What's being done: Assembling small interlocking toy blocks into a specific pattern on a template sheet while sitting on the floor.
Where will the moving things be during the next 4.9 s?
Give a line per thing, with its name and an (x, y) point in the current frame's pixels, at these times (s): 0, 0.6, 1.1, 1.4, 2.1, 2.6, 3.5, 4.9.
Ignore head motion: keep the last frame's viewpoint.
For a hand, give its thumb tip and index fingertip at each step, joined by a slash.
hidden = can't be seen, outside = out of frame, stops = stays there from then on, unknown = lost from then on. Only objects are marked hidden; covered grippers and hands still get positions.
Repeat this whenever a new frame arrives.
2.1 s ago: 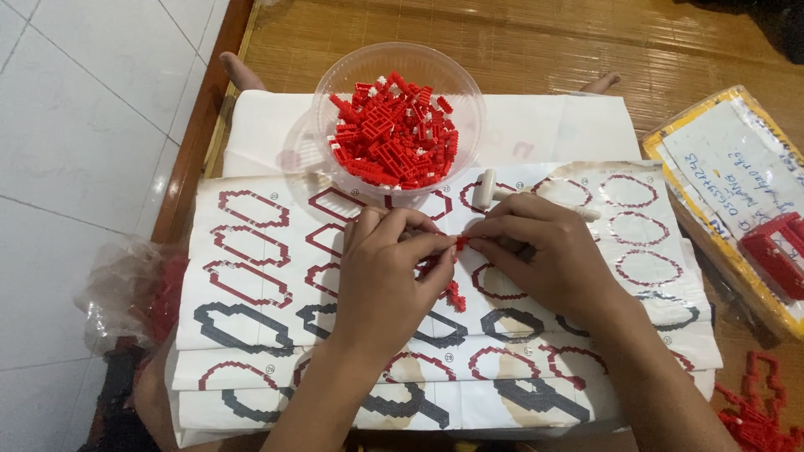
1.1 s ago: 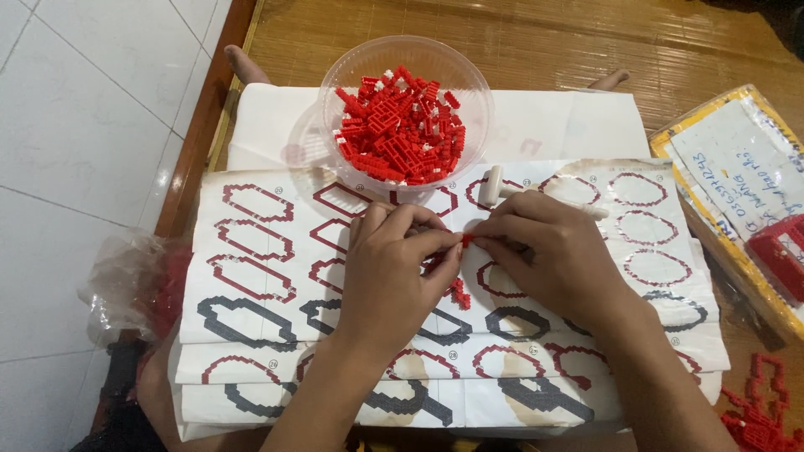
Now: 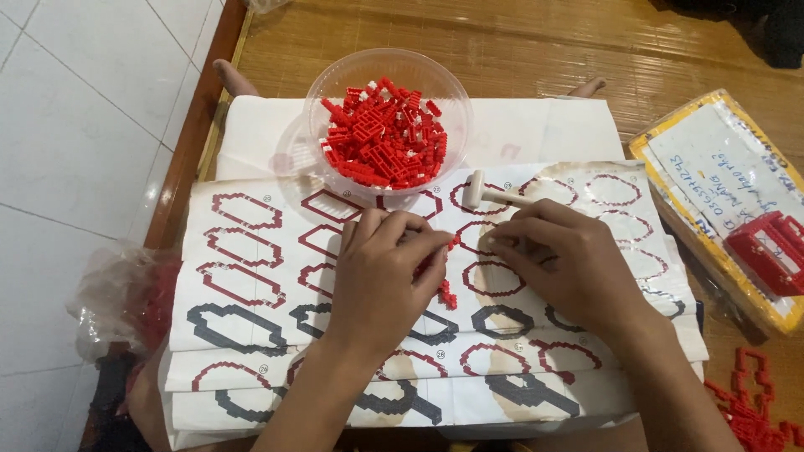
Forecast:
small white toy mallet: (505, 196) (505, 196) (505, 196) (505, 196) (505, 196) (505, 196) (505, 196) (511, 223)
right hand: (493, 252)/(490, 237) (468, 246)/(463, 235) (473, 244)/(466, 236) (471, 242)/(466, 234) (470, 242)/(466, 237) (471, 241)/(465, 236) (473, 243)/(464, 238) (511, 238)/(498, 222)

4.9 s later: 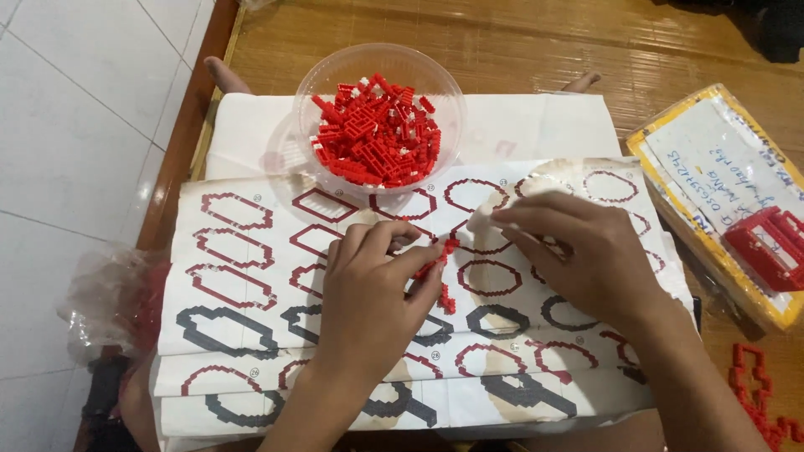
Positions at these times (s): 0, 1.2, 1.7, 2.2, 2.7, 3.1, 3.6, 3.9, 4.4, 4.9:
red interlocking block assembly: (441, 275) (440, 275) (429, 274) (429, 274) (429, 274) (429, 274) (429, 274) (429, 274) (432, 275) (425, 256)
tiny red brick: hidden hidden (389, 231) hidden hidden hidden (466, 249) (468, 250) (464, 261) (461, 271)
left hand: (437, 266)/(442, 247) (436, 268)/(438, 252) (382, 246)/(384, 212) (386, 263)/(407, 216) (380, 244)/(399, 231) (383, 242)/(401, 235) (464, 254)/(465, 240) (465, 252)/(441, 241) (439, 289)/(435, 272) (435, 291)/(430, 271)
right hand: (506, 237)/(493, 221) (511, 221)/(503, 212) (510, 219)/(508, 204) (510, 220)/(507, 202) (512, 222)/(507, 203) (512, 220)/(506, 202) (471, 260)/(471, 239) (474, 260)/(481, 247) (490, 265)/(484, 265) (489, 269)/(475, 276)

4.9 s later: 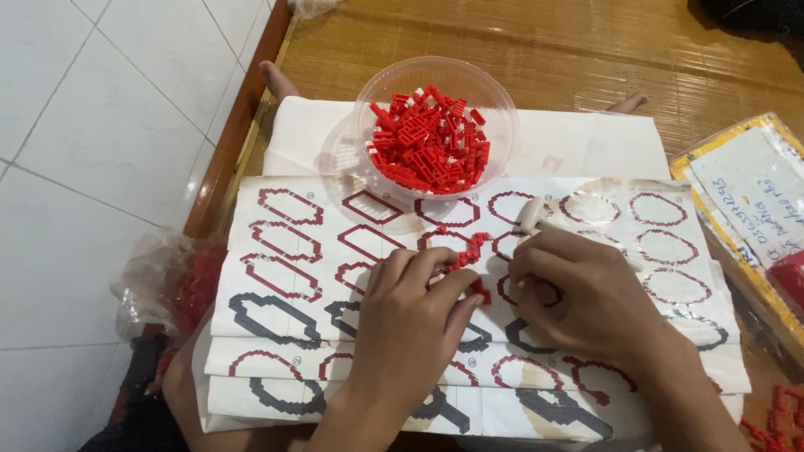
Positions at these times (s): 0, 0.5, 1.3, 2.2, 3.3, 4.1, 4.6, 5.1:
small white toy mallet: (555, 227) (555, 227) (555, 227) (555, 227) (555, 227) (564, 232) (536, 287) (532, 300)
tiny red brick: (507, 279) (502, 288) hidden (490, 290) (487, 292) hidden hidden hidden
left hand: (477, 297)/(473, 277) (477, 293)/(470, 274) (459, 254)/(458, 241) (483, 289)/(479, 244) (472, 295)/(481, 287) stops
right hand: (532, 280)/(518, 286) (508, 293)/(507, 286) (523, 260)/(521, 247) (505, 296)/(496, 287) (501, 299)/(497, 290) (549, 246)/(547, 220) (546, 302)/(539, 295) (542, 314)/(525, 305)

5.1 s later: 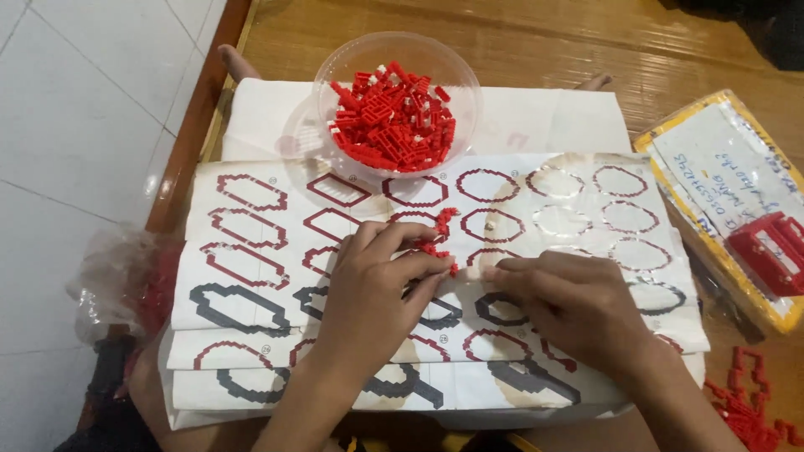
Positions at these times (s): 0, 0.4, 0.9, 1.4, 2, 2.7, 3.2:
small white toy mallet: (498, 274) (530, 205) (509, 222) stops
right hand: (509, 287)/(492, 280) (531, 215)/(527, 204) (497, 240)/(504, 237) (482, 282)/(467, 268) (478, 283)/(468, 267) (482, 275)/(472, 266) (481, 274)/(470, 265)

